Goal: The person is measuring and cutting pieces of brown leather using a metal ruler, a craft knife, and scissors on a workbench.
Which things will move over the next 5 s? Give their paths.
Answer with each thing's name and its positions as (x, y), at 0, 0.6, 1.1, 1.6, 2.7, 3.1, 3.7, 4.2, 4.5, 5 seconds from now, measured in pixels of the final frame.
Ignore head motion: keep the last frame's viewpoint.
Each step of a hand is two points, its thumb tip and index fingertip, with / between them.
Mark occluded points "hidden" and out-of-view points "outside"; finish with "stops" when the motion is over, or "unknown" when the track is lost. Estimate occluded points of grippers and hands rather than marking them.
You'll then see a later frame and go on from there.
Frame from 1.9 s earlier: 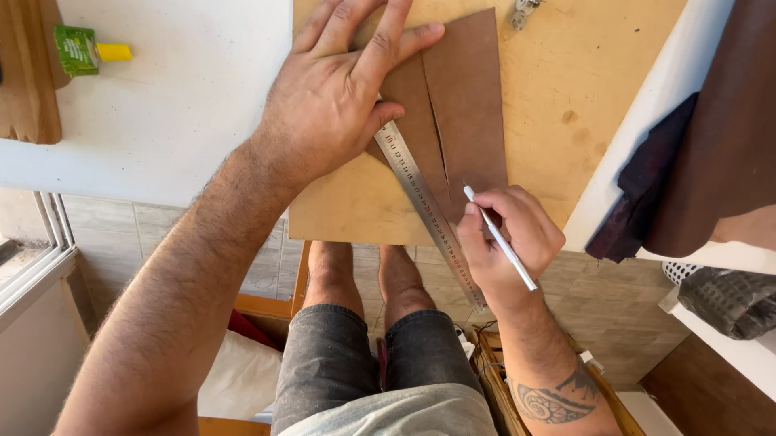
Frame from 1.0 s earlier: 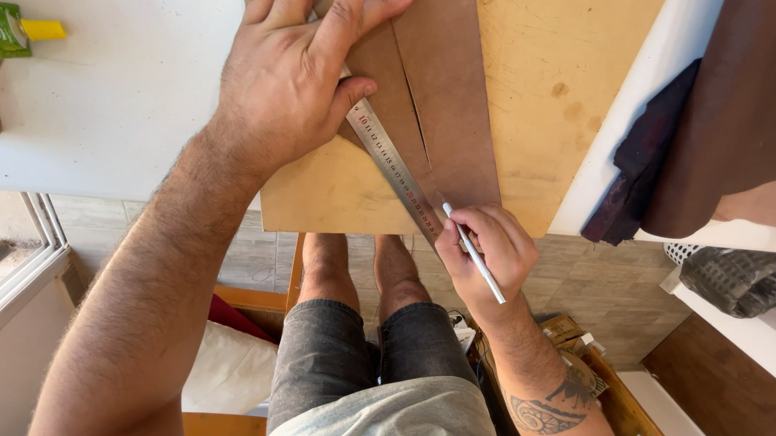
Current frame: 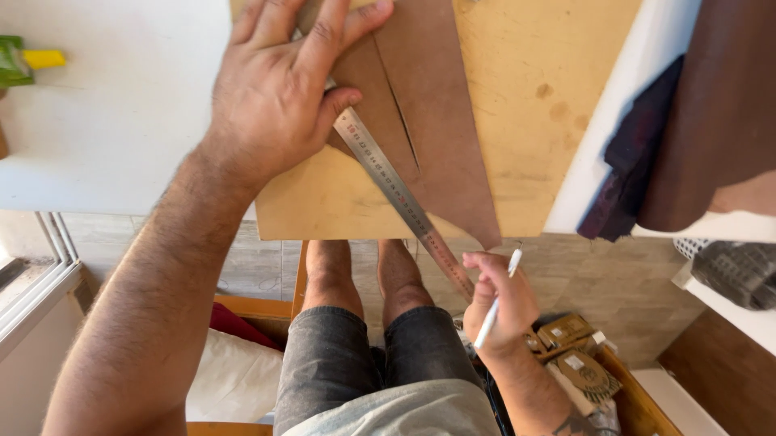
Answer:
metal ruler: (381, 172) (404, 162) outside outside outside stops
white craft knife: (497, 299) (520, 327) (670, 178) outside outside stops
slit brown leather piece: (418, 111) (418, 111) (418, 111) (418, 111) (504, 89) (491, 70) outside outside outside outside
left hand: (358, 99)/outside (270, 123)/(168, 39) (416, 171)/(374, 118) (398, 166)/(370, 116) (477, 113)/(448, 52) (464, 79)/(455, 57) (730, 430)/(696, 408) outside outside outside
right hand: (485, 287)/(473, 263) (485, 299)/(502, 296) (599, 152)/(642, 119) outside (485, 379)/(487, 368) (485, 383)/(478, 373) (708, 323)/(675, 259) outside outside outside

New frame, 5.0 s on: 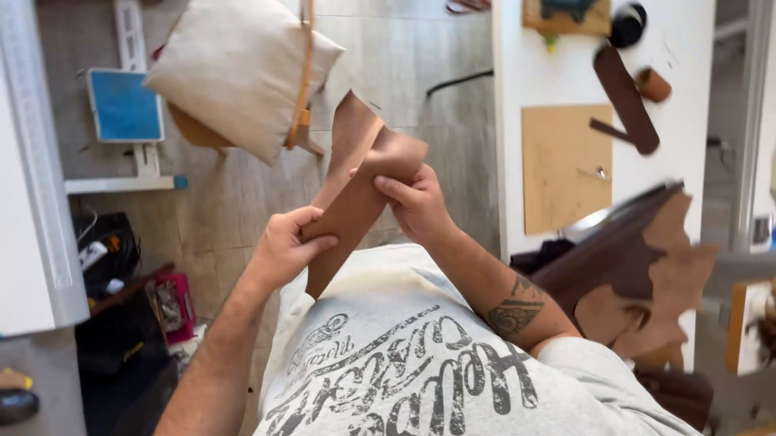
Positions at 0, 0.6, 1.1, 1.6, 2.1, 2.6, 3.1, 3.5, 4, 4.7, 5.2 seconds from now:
white craft knife: (593, 174) (593, 174) (593, 174) (593, 174) (585, 173) (589, 208) (575, 150) (569, 139) (562, 138) (546, 151) (577, 185)
slit brown leather piece: (358, 188) (501, 140) (614, 133) (584, 96) (595, 91) (541, 150) (549, 139) (552, 133) (553, 130) (552, 132) (554, 144)
left hand: (338, 241)/(335, 227) (501, 130)/(501, 74) (606, 126)/(598, 115) (585, 99)/(580, 85) (596, 88)/(587, 84) (538, 123)/(528, 111) (528, 132)/(548, 124) (537, 123)/(548, 125) (540, 123)/(550, 123) (535, 127)/(547, 124) (543, 133)/(563, 121)
right hand: (373, 181)/(373, 160) (507, 168)/(511, 159) (615, 150)/(618, 145) (580, 148)/(586, 146) (574, 170)/(575, 173) (599, 199)/(610, 197) (591, 137)/(592, 135) (593, 124)/(588, 124) (588, 121)/(585, 119) (578, 131)/(574, 130) (570, 165)/(603, 159)

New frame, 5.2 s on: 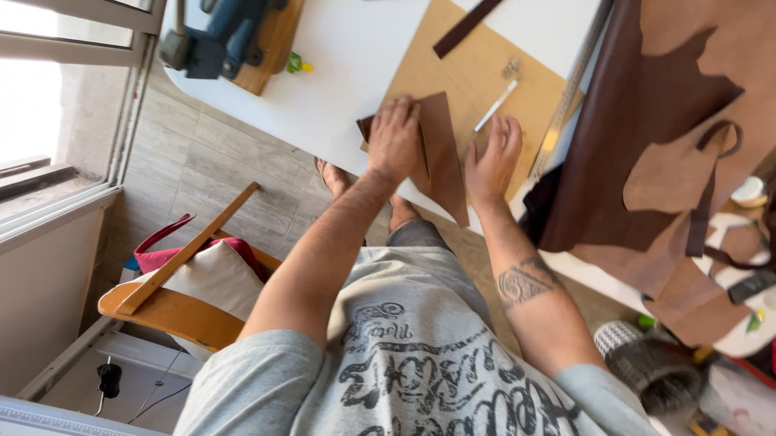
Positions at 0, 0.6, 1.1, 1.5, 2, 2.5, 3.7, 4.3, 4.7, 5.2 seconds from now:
slit brown leather piece: (430, 151) (446, 180) (489, 142) (481, 166) (454, 173) (489, 192) (513, 212) (568, 221) (570, 227) (526, 210)
left hand: (414, 136)/(416, 105) (458, 138)/(469, 114) (462, 126)/(464, 88) (460, 201)/(454, 165) (408, 173)/(418, 162) (447, 179)/(454, 183) (478, 209)/(490, 150) (533, 211)/(540, 198) (525, 206)/(529, 199) (491, 225)/(500, 184)
right hand: (471, 145)/(495, 116) (452, 173)/(482, 143) (487, 155)/(493, 137) (508, 132)/(521, 119) (498, 147)/(512, 133) (490, 158)/(510, 131) (520, 216)/(513, 205) (557, 230)/(559, 213) (567, 238)/(571, 231) (549, 185)/(552, 170)

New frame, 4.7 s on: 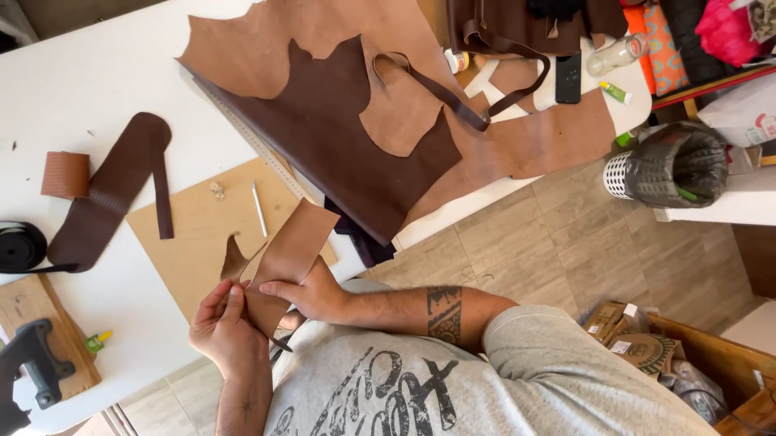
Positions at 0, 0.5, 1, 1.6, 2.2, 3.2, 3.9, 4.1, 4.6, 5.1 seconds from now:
slit brown leather piece: (279, 264) (237, 292) outside outside outside (261, 347) (361, 209) (397, 209) (469, 183) (476, 234)
dark brown leather bag: (521, 24) (521, 24) (521, 24) (521, 24) (521, 24) (521, 24) (521, 24) (521, 24) outside outside
small black scrap: (554, 7) (554, 7) (554, 7) (554, 7) (554, 7) (554, 7) (554, 7) (554, 7) outside outside
left hand: (237, 288)/(230, 284) (219, 330)/(185, 309) outside outside outside (256, 359)/(258, 347) (353, 219)/(346, 211) (391, 217)/(380, 212) (471, 196)/(458, 193) (468, 242)/(460, 236)
right hand: (261, 285)/(267, 275) (239, 259)/(239, 245) (56, 333)/(59, 339) (10, 420)/outside (3, 400)/outside (346, 257)/(346, 261) (532, 86)/(538, 78) (561, 26)/(585, 23) outside outside

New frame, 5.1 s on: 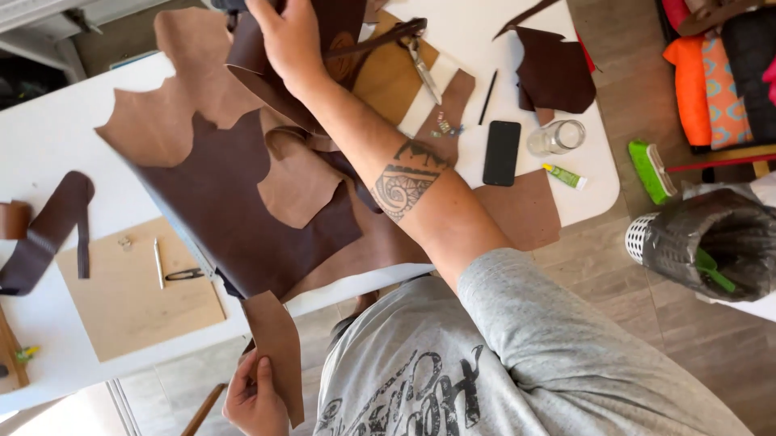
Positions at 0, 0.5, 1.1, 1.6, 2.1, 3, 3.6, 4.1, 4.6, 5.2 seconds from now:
slit brown leather piece: (274, 351) (250, 345) (253, 353) (127, 385) (73, 353) (73, 353) (114, 313) (94, 323) stops
dark brown leather bag: (291, 55) (192, 132) (242, 143) stops
small black scrap: (318, 88) (238, 136) (283, 179) stops
large metal scissors: (420, 63) (420, 63) (416, 45) (370, 100) (251, 334) (57, 423) (132, 355) (147, 355) (94, 365) (106, 365)
left hand: (262, 359)/(254, 353) (241, 356)/(237, 346) (250, 377)/(248, 368) (117, 387)/(89, 375) (144, 359)/(111, 351) (29, 416)/(50, 390) (129, 341)/(117, 342) (104, 338)/(102, 341) (121, 340)/(121, 344) (127, 341)/(124, 342)
right hand: outside/(261, 3) (267, 151)/(273, 149) (433, 70)/(441, 68) (396, 117)/(395, 116) (277, 334)/(278, 321) (140, 396)/(131, 388) (161, 384)/(171, 354) (174, 363)/(181, 354) (132, 369)/(141, 366) (144, 368)/(149, 367)

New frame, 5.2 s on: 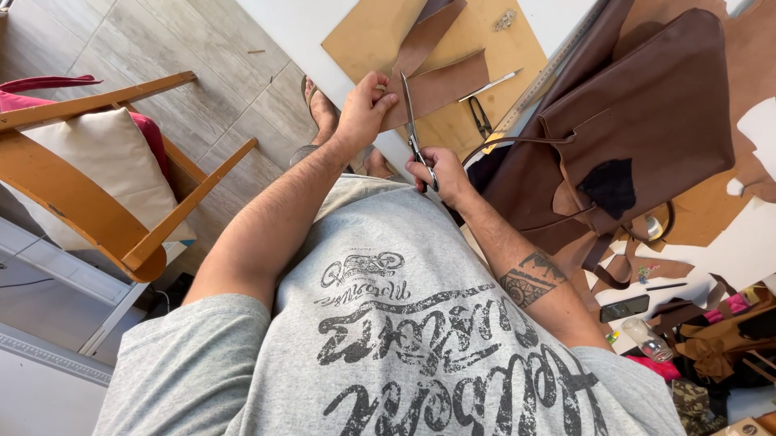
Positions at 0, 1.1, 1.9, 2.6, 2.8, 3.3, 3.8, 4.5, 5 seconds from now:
slit brown leather piece: (430, 79) (427, 83) (424, 81) (422, 78) (423, 77) (422, 77) (422, 77) (430, 78) (472, 122)
small brown leather offcut: hidden hidden hidden hidden (379, 123) (374, 125) (365, 43) stops
large metal scissors: (413, 136) (410, 136) (406, 131) (403, 120) (400, 123) (397, 117) (460, 136) (471, 175) (470, 161)
left hand: (393, 96)/(387, 90) (388, 95)/(382, 108) (388, 98)/(379, 111) (389, 102)/(389, 111) (386, 103)/(384, 111) (385, 105)/(381, 109) (362, 53)/(346, 9) (391, 93)/(383, 95) (457, 74)/(474, 65)
right hand: (407, 166)/(409, 169) (405, 168)/(406, 168) (404, 165)/(404, 164) (403, 155)/(405, 153) (401, 157)/(402, 155) (395, 155)/(397, 150) (439, 163)/(442, 164) (443, 200)/(453, 191) (451, 197)/(450, 177)

